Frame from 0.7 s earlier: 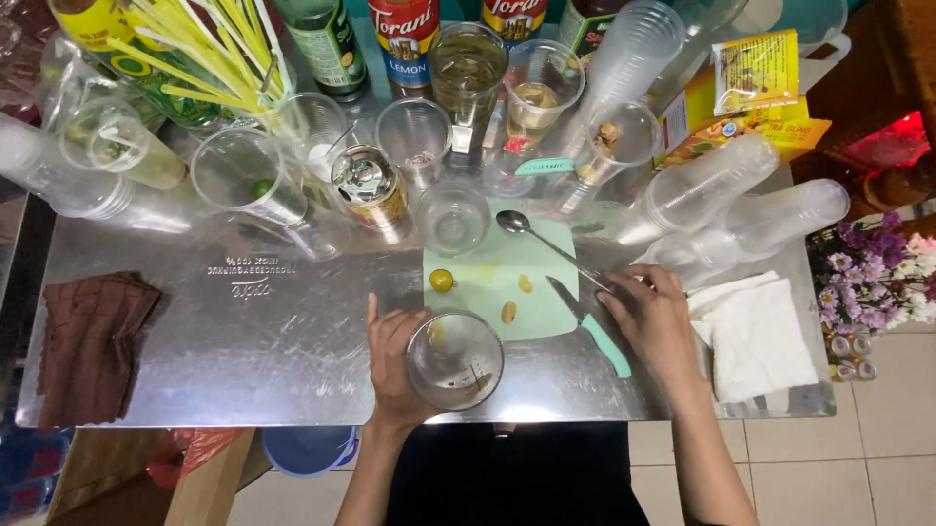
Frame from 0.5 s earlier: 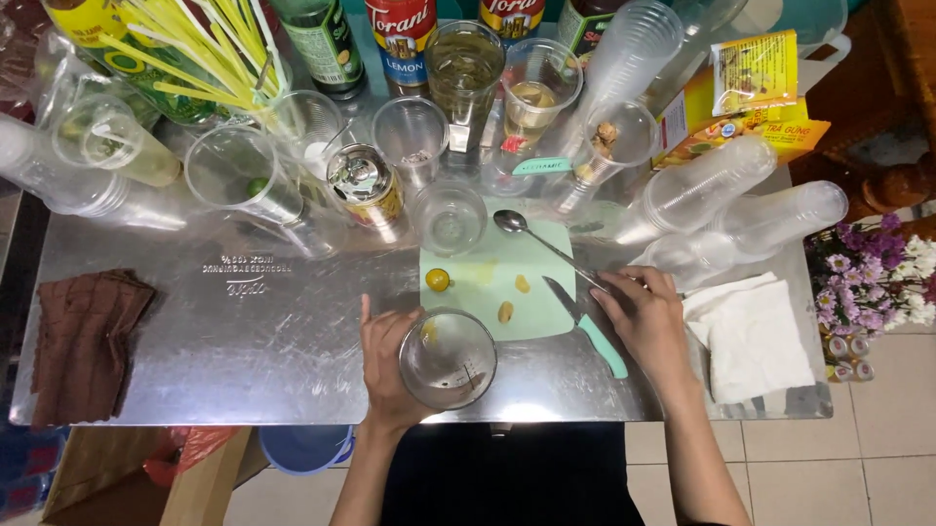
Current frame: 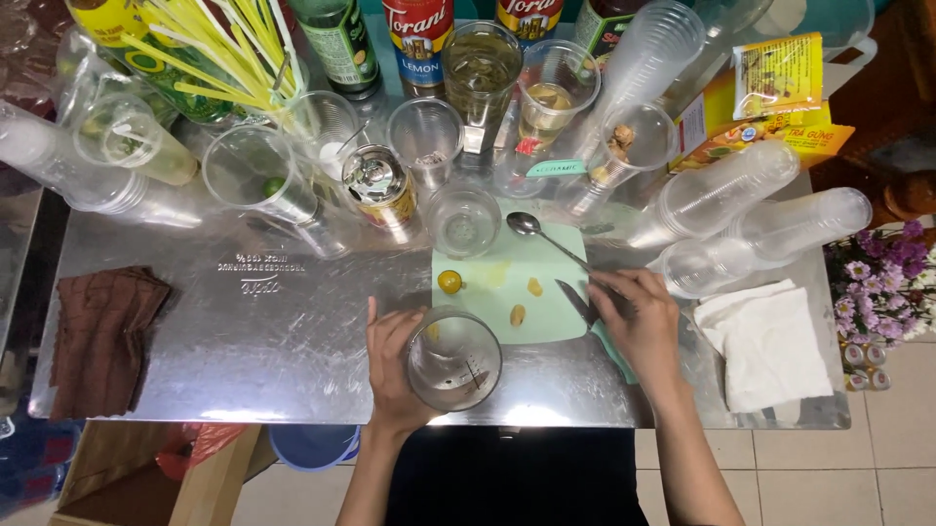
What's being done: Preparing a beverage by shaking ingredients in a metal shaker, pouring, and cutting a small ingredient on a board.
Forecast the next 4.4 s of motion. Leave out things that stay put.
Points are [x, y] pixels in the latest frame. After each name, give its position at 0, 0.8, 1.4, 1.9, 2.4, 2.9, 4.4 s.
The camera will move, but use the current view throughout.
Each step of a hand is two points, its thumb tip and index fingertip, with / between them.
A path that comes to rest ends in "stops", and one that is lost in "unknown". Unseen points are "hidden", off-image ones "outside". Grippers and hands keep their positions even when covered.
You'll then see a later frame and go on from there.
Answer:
long metal spoon: [572, 257] [640, 242] [551, 371] [535, 356] [548, 397] [552, 361] [524, 338]
clear mixing glass: [452, 359] [467, 352] [500, 364] [510, 366] [529, 389] [525, 378] [516, 350]
left hand: [486, 371]/[420, 316] [494, 376]/[435, 313] [521, 402]/[478, 317] [536, 439]/[481, 306] [553, 440]/[536, 338] [556, 422]/[526, 328] [559, 388]/[507, 301]
right hand: [588, 290]/[592, 276] [692, 279]/[694, 275] [585, 420]/[579, 396] [587, 389]/[559, 376] [611, 436]/[577, 438] [597, 389]/[576, 388] [555, 355]/[535, 358]

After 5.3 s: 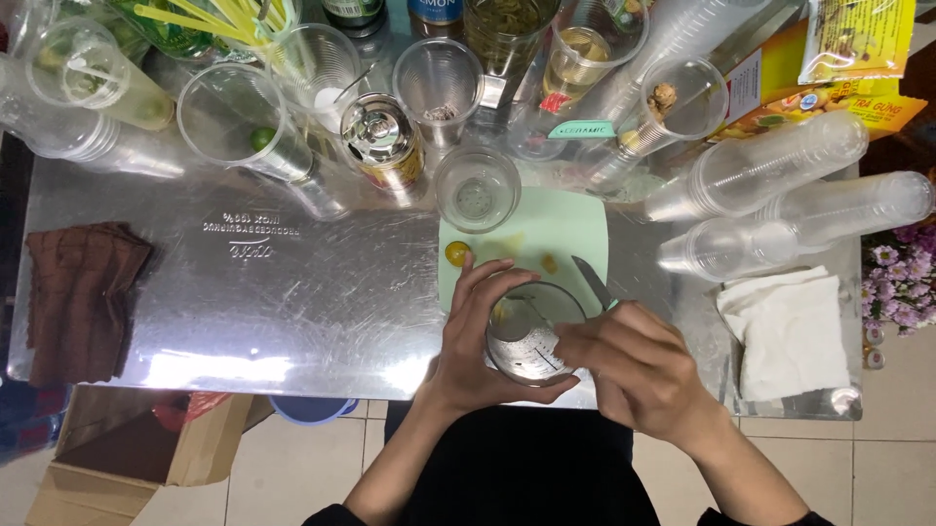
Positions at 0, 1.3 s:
long metal spoon: [548, 324] [562, 340]
left hand: [575, 375]/[531, 281] [570, 395]/[542, 286]
right hand: [587, 345]/[562, 351] [619, 354]/[582, 364]

